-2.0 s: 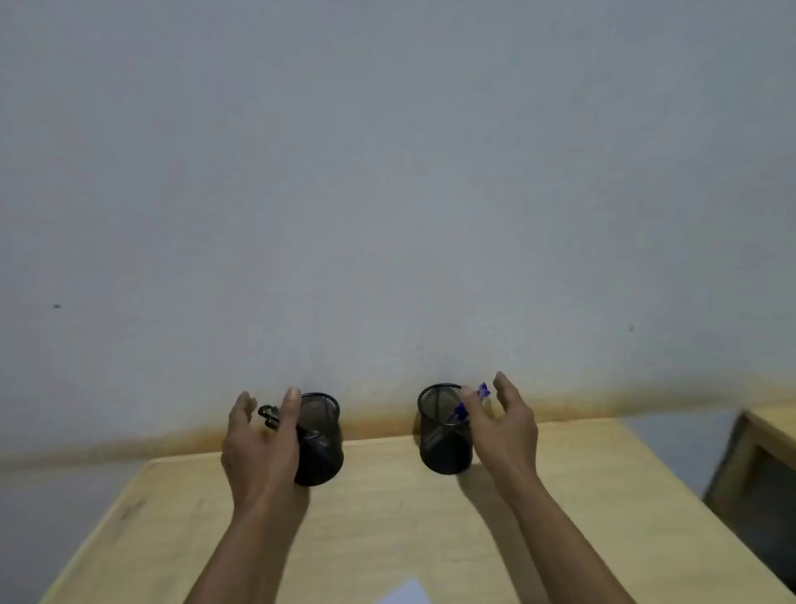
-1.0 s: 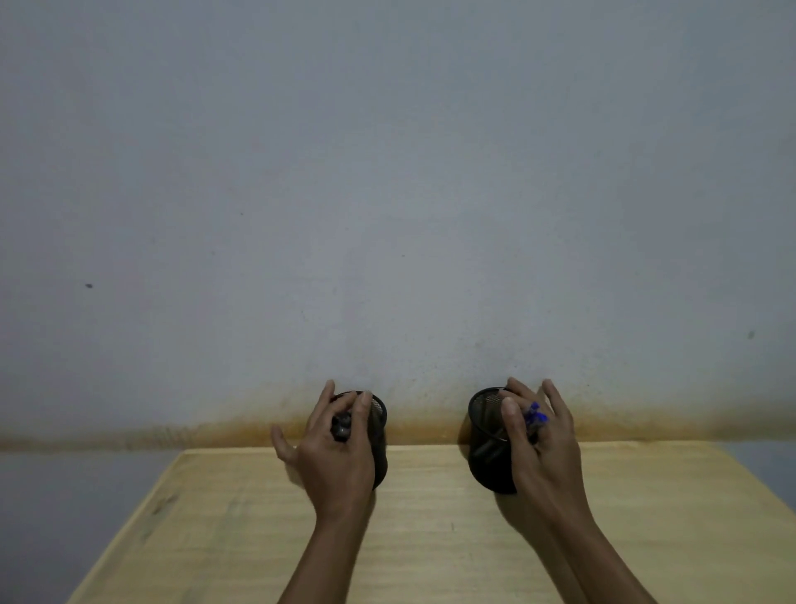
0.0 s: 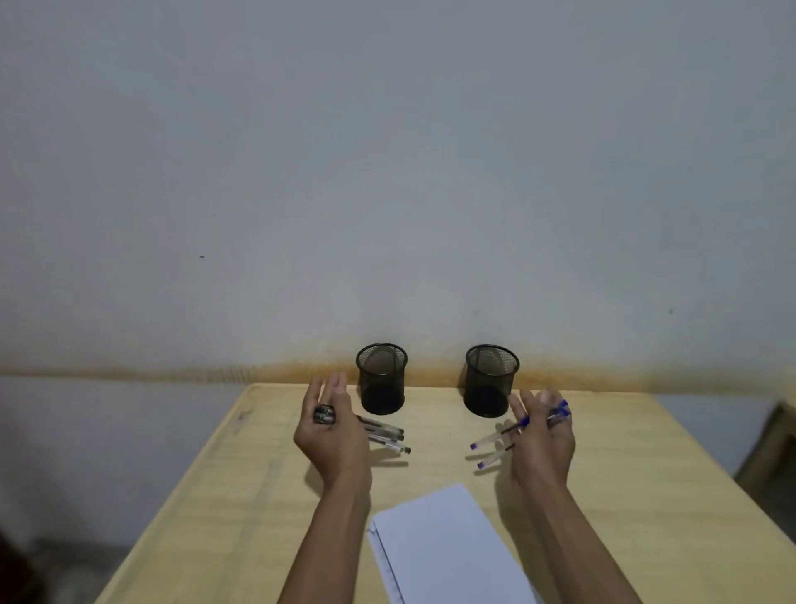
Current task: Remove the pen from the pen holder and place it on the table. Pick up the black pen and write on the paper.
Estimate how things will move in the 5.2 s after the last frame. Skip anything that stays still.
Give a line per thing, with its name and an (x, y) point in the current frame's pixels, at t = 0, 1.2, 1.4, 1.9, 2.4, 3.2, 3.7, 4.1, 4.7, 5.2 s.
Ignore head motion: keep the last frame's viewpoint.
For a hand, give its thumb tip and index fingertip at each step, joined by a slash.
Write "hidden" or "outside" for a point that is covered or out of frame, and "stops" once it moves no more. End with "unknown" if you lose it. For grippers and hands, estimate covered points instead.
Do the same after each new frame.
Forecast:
black gel pen: (363, 436) (345, 488) (345, 488) (345, 488) (328, 489) (471, 562) (499, 514) (564, 455) (459, 492) (460, 496)
black gel pen: (362, 431) (350, 465) stops
black gel pen: (361, 427) (345, 453) stops
black gel pen: (361, 422) (354, 437) stops
bunch of blue pens: (519, 433) (522, 468) stops
clear pen cap with black clip: hidden hidden hidden hidden hidden hidden hidden (342, 510) (293, 520) (295, 522)
left hand: (340, 395)/(323, 376) (344, 437)/(283, 415) (338, 461)/(291, 427) (311, 541)/(272, 511) (301, 540)/(268, 509) (411, 563)/(409, 504) (451, 541)/(449, 526) (345, 514)/(346, 503) (306, 520)/(294, 519) (359, 527)/(336, 492)
right hand: (544, 391)/(544, 382) (515, 454)/(596, 427) (510, 472)/(560, 433) (359, 482)/(357, 466) (330, 479)/(335, 474) (472, 568)/(474, 559) (481, 502)/(474, 510) (537, 448)/(531, 458) (443, 492)/(438, 495) (425, 501)/(437, 495)

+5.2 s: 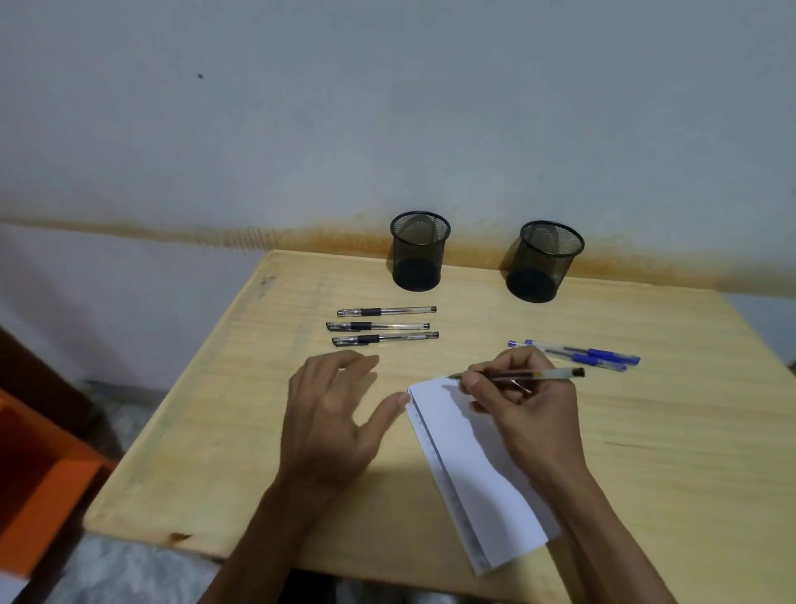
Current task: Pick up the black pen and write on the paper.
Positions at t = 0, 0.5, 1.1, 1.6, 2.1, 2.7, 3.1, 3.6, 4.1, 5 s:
black gel pen: (517, 375) (521, 401) (487, 399) (486, 400) (487, 399) (490, 396) (494, 396) (494, 397) (506, 386) (550, 413)
clear pen cap with black clip: (330, 385) (333, 387) (333, 387) (333, 387) (333, 387) (333, 387) (333, 387) (333, 387) (333, 387) (373, 391)
left hand: (399, 396)/(373, 361) (451, 447)/(422, 403) (451, 447)/(414, 400) (451, 445)/(414, 400) (452, 446)/(415, 400) (452, 445)/(416, 399) (452, 444)/(416, 399) (452, 445)/(416, 395) (453, 446)/(416, 397) (365, 397)/(368, 392)
right hand: (472, 377)/(486, 372) (467, 409)/(472, 401) (429, 398)/(447, 400) (432, 402)/(454, 408) (433, 403)/(456, 411) (437, 399)/(457, 405) (442, 402)/(462, 405) (442, 402)/(463, 406) (453, 397)/(467, 398) (504, 411)/(503, 394)

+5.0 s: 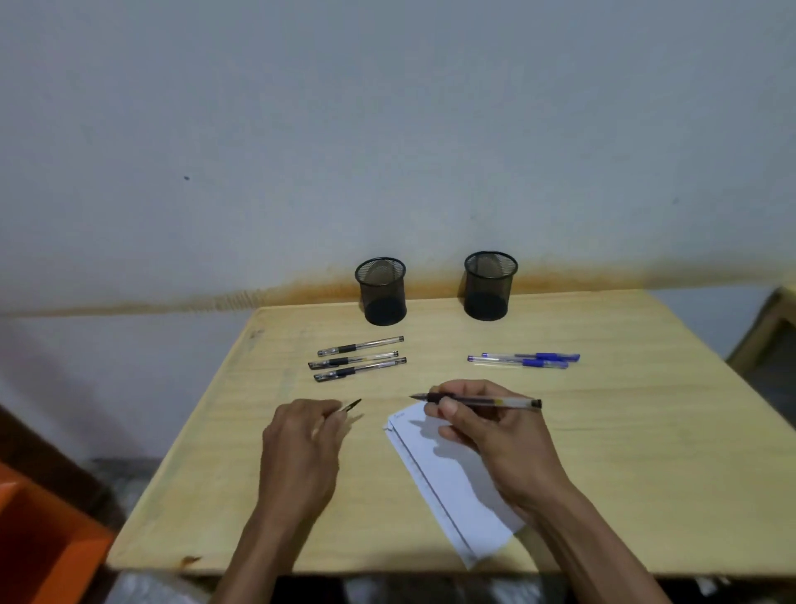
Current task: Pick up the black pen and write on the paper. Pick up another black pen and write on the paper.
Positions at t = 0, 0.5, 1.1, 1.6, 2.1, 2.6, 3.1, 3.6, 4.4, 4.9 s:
black gel pen: (476, 401) (485, 399) (460, 399) (419, 398) (423, 343) (411, 349) (412, 355) stops
black gel pen: (361, 369) (361, 369) (361, 369) (361, 369) (361, 369) (361, 369) (353, 362) (438, 419) (492, 344) (494, 365)
clear pen cap with black clip: (345, 410) (408, 421) hidden hidden hidden hidden hidden hidden hidden hidden
clear pen cap with black clip: hidden hidden hidden hidden hidden hidden hidden hidden (386, 410) (318, 395)
left hand: (339, 416)/(342, 412) (394, 428)/(403, 419) (391, 422)/(400, 418) (374, 401)/(380, 403) (348, 420)/(334, 411) (348, 421)/(334, 412) (348, 419)/(334, 408) (391, 433)/(385, 396) (383, 418)/(395, 422) (319, 397)/(320, 400)
right hand: (444, 406)/(443, 393) (453, 401)/(444, 405) (425, 402)/(418, 415) (422, 394)/(423, 388) (427, 346)/(427, 354) (409, 338)/(416, 346) (352, 355)/(358, 354) (441, 424)/(443, 413) (472, 351)/(465, 360) (473, 367)/(466, 380)

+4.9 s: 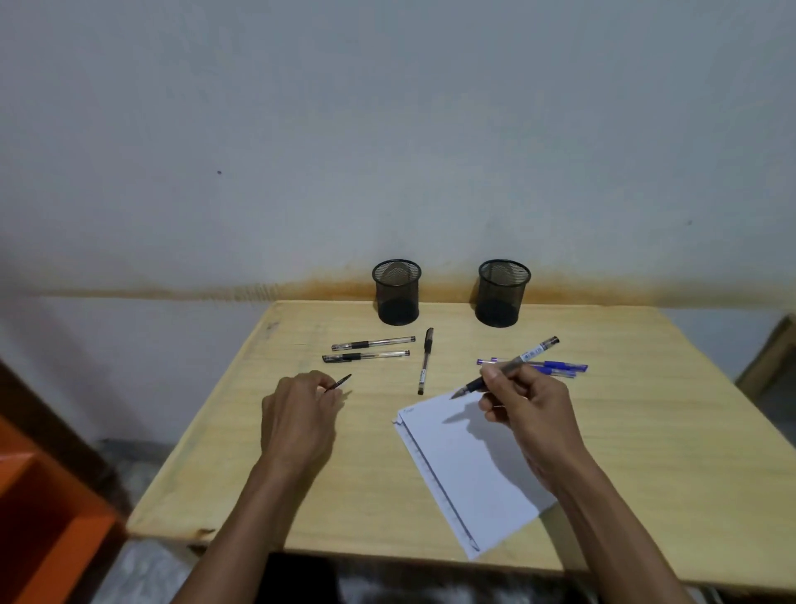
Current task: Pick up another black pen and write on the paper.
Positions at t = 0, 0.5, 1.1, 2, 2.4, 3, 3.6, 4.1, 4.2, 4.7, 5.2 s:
black gel pen: (506, 367) (492, 378) (473, 386) (465, 404) (470, 402) (470, 401) (473, 401) (478, 396) (484, 393) (483, 390) (513, 377)
clear pen cap with black clip: (333, 386) (342, 385) (345, 387) (345, 387) (345, 387) (345, 387) (345, 387) (345, 387) (345, 387) (350, 381) (400, 385)
left hand: (335, 388)/(335, 392) (341, 387)/(343, 395) (416, 438)/(402, 411) (414, 438)/(399, 415) (414, 438)/(399, 416) (414, 437)/(400, 416) (414, 437)/(400, 415) (414, 436)/(399, 414) (415, 436)/(399, 414) (341, 381)/(339, 375) (408, 402)/(408, 384)
right hand: (486, 368)/(479, 380) (474, 379)/(467, 393) (432, 406)/(436, 398) (425, 413)/(438, 413) (426, 411)/(440, 413) (427, 413)/(442, 415) (429, 413)/(443, 414) (434, 407)/(444, 410) (439, 406)/(449, 406) (437, 397)/(449, 399) (469, 379)/(476, 370)

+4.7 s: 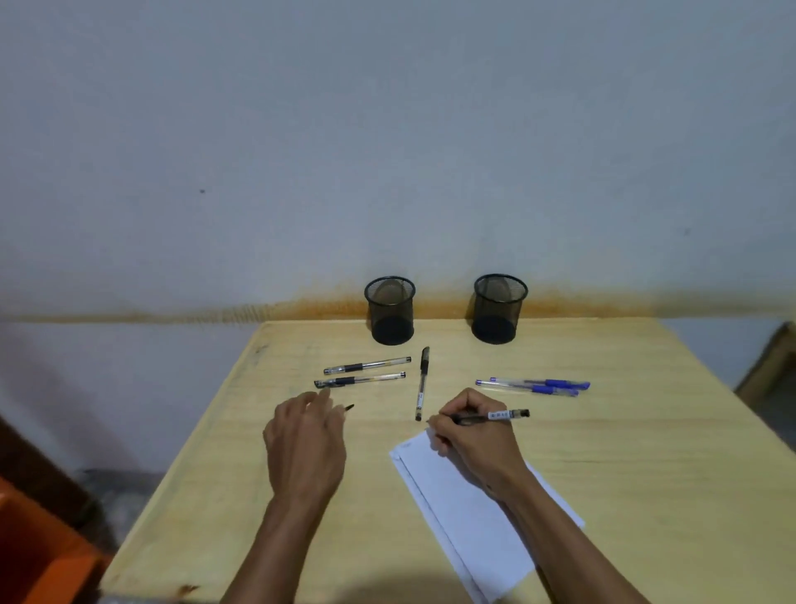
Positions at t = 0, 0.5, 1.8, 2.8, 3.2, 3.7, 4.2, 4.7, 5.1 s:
black gel pen: (483, 416) (515, 408) (619, 451) outside outside hidden hidden hidden hidden
clear pen cap with black clip: (343, 410) (396, 416) (528, 446) hidden hidden hidden hidden hidden hidden
left hand: (334, 411)/(331, 404) (406, 435)/(405, 416) (528, 458)/(542, 442) outside outside outside outside (778, 504)/(756, 478) (420, 434)/(404, 402)
right hand: (435, 425)/(448, 426) (470, 412)/(476, 401) (557, 462)/(575, 454) outside outside outside outside outside (472, 396)/(466, 382)

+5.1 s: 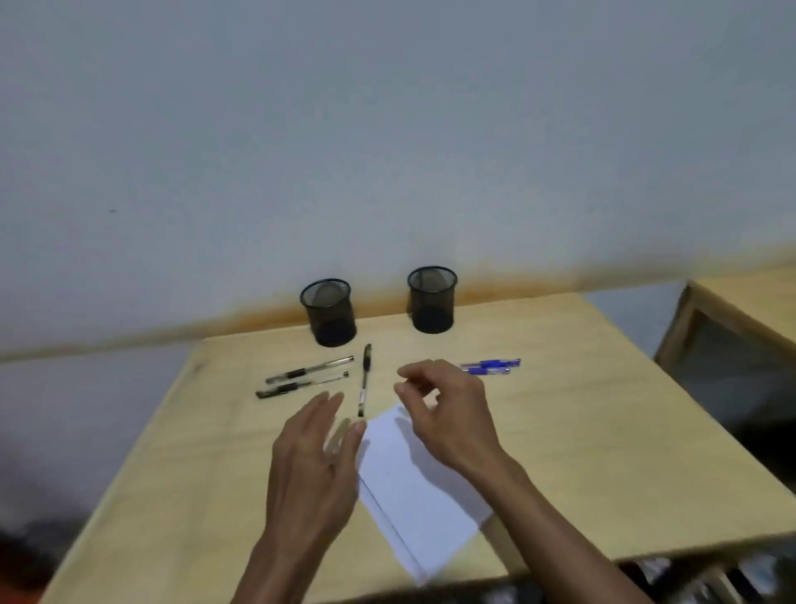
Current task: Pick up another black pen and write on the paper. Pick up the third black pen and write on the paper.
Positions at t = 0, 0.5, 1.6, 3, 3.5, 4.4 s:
black gel pen: (302, 385) (302, 386) (435, 402) (424, 423) (406, 418) (405, 418)
left hand: (355, 427)/(340, 398) (312, 436)/(299, 417) (402, 431)/(403, 424) (362, 475)/(348, 451) (360, 472)/(340, 453) (361, 468)/(345, 444)
right hand: (402, 384)/(397, 372) (326, 378)/(328, 385) (414, 402)/(410, 412) (384, 440)/(386, 436) (367, 440)/(374, 437) (367, 437)/(379, 436)

